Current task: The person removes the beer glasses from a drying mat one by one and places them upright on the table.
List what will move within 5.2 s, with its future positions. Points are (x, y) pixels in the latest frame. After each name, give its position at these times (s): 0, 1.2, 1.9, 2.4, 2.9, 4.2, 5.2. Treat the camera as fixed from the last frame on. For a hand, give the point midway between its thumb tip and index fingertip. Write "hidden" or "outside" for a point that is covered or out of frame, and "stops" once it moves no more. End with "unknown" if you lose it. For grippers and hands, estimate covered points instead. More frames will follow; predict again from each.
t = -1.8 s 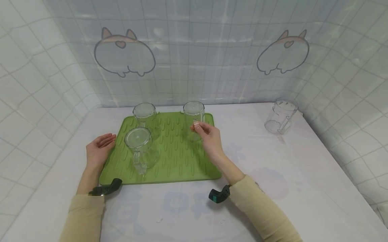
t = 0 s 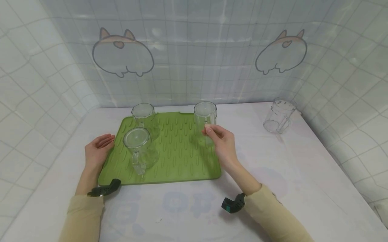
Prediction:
left hand: (104, 138) (104, 139) (105, 131) (108, 121) (115, 116) (142, 121) (168, 131)
right hand: (200, 128) (203, 131) (202, 133) (202, 134) (201, 135) (199, 137) (191, 144)

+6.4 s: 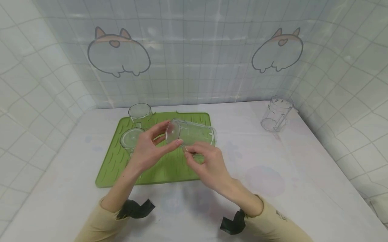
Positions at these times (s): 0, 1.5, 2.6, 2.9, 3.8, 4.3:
clear glass beer mug: (191, 134) (189, 133) (184, 129) (179, 127) (176, 123) (181, 122)
left hand: (169, 131) (166, 130) (157, 125) (152, 123) (148, 121) (154, 125)
right hand: (180, 155) (178, 153) (190, 143) (192, 142) (189, 144) (196, 138)

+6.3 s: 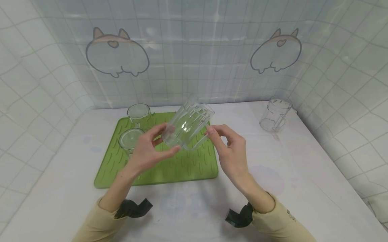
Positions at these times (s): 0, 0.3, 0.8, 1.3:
left hand: (169, 137) (170, 138) (173, 142) (176, 144)
right hand: (202, 130) (201, 131) (197, 135) (195, 137)

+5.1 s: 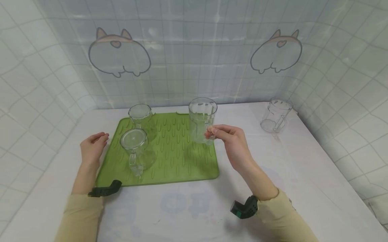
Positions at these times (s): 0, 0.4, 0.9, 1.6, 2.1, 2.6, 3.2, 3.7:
clear glass beer mug: (202, 120) (205, 119) (209, 117) (219, 114) (229, 113) (237, 114) (244, 115) (246, 115)
right hand: (204, 130) (207, 129) (211, 126) (220, 120) (229, 119) (238, 117) (244, 117) (246, 117)

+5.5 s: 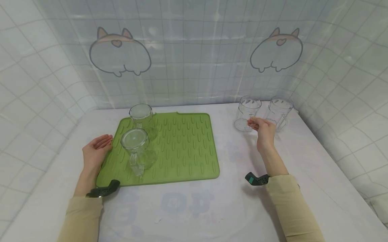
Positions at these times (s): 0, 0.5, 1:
right hand: (248, 117) (252, 116) (256, 115)

